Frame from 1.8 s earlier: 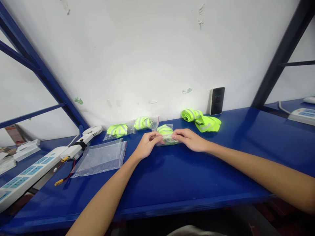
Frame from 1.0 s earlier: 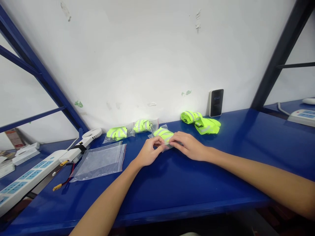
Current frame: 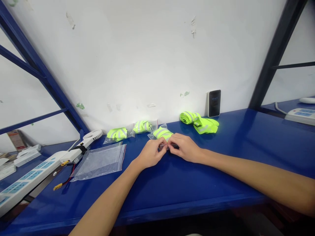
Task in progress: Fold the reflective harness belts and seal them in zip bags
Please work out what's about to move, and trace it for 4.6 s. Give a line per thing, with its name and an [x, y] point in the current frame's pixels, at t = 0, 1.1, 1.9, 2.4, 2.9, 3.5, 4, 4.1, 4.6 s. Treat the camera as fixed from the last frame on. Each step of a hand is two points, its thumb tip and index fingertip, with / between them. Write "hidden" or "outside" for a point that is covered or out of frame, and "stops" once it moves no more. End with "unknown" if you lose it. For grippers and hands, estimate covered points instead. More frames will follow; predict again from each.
rolled reflective belt in clear zip bag: [162, 134] [164, 130] [166, 126] [161, 130] [151, 123] [149, 126] stops
neon reflective harness belt with black buckle: [189, 118] [189, 118] [189, 118] [189, 118] [189, 118] [183, 116] [170, 113] [172, 116] [179, 145]
left hand: [167, 145]/[167, 148] [154, 138]/[152, 143] [163, 141]/[164, 140] [171, 148]/[174, 151] [171, 150]/[173, 153] [173, 155]/[172, 156] [159, 142]/[162, 142] [158, 140]/[163, 139] [161, 141]/[164, 141]
right hand: [170, 146]/[170, 148] [173, 137]/[180, 139] [176, 131]/[183, 132] [172, 145]/[168, 131] [166, 127]/[161, 118] [184, 124]/[182, 113] [175, 110]/[172, 109] [179, 113]/[174, 110] [185, 139]/[172, 132]

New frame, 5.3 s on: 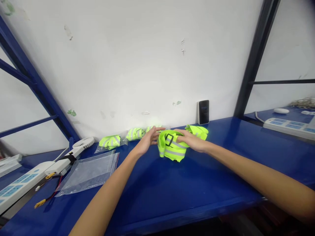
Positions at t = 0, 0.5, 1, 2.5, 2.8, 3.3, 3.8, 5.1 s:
neon reflective harness belt with black buckle: [172, 145] [165, 149] [162, 141] [175, 171] [176, 170] [172, 171] stops
left hand: [158, 130]/[166, 130] [162, 152]/[162, 138] [160, 143]/[154, 136] [166, 168]/[171, 149] [170, 156]/[165, 141] [155, 141]/[154, 141] unknown
right hand: [176, 141]/[167, 136] [169, 158]/[161, 140] [169, 149]/[168, 127] [175, 153]/[165, 154] [171, 147]/[169, 159] [176, 155]/[161, 141] [171, 138]/[171, 126] [170, 138]/[173, 142]

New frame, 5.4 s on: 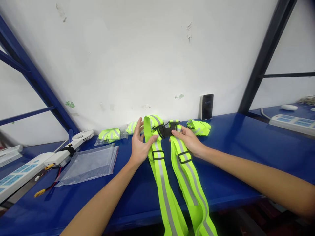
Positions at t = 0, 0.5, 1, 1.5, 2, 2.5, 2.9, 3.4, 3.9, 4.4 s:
left hand: [156, 135]/[142, 118] [159, 143]/[152, 122] [163, 139]/[162, 134] [162, 139]/[164, 136] [156, 131]/[170, 134] [152, 122]/[168, 120] [164, 134]/[163, 129] [163, 136]/[161, 128] [162, 135]/[155, 124] [162, 141]/[160, 133]
right hand: [171, 130]/[171, 130] [171, 135]/[167, 132] [173, 131]/[169, 128] [172, 134]/[166, 128] [174, 135]/[168, 126] [175, 123]/[172, 118] [171, 136]/[166, 127] [168, 139]/[166, 133] [167, 140]/[164, 128] [168, 139]/[167, 132]

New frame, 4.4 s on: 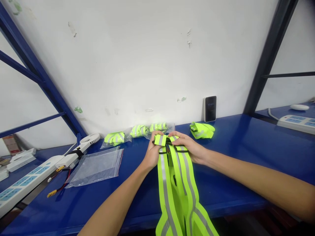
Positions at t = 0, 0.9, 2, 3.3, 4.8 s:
left hand: [165, 144]/[163, 136] [165, 137]/[165, 132] [168, 140]/[165, 132] [167, 139]/[163, 132] [165, 142]/[157, 126]
right hand: [171, 142]/[169, 135] [174, 147]/[172, 128] [172, 143]/[169, 138] [171, 139]/[168, 132] [169, 145]/[165, 134]

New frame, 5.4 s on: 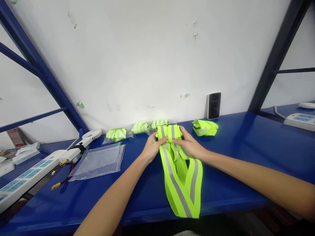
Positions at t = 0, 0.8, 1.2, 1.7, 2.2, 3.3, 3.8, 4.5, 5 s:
neon reflective harness belt with black buckle: [177, 161] [179, 158] [180, 148] [180, 149] [179, 147] [179, 155] [173, 149] [176, 153] [178, 156]
left hand: [169, 138]/[166, 131] [169, 134]/[171, 130] [165, 133]/[165, 128] [173, 139]/[171, 138] [173, 139]/[172, 147] unknown
right hand: [172, 139]/[171, 128] [174, 133]/[172, 129] [178, 125]/[176, 122] [179, 124]/[177, 122] [179, 124]/[176, 121] [173, 135]/[169, 124] [177, 136]/[176, 131] [170, 140]/[173, 136] [171, 145]/[170, 139]

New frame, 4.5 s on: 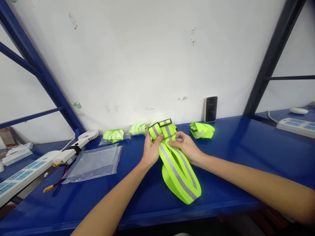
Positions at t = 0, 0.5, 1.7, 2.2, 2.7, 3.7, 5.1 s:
neon reflective harness belt with black buckle: [173, 155] [175, 158] [173, 158] [172, 159] [168, 156] [168, 157] [171, 148]
left hand: [162, 133]/[158, 128] [167, 138]/[164, 131] [161, 134]/[160, 129] [162, 135]/[161, 130] [162, 137]/[161, 131] [166, 139]/[165, 134] [163, 136]/[165, 134]
right hand: [168, 142]/[171, 138] [169, 147]/[168, 141] [169, 139]/[165, 134] [168, 142]/[166, 136] [171, 139]/[166, 131] [170, 141]/[166, 135] [172, 137]/[171, 128]

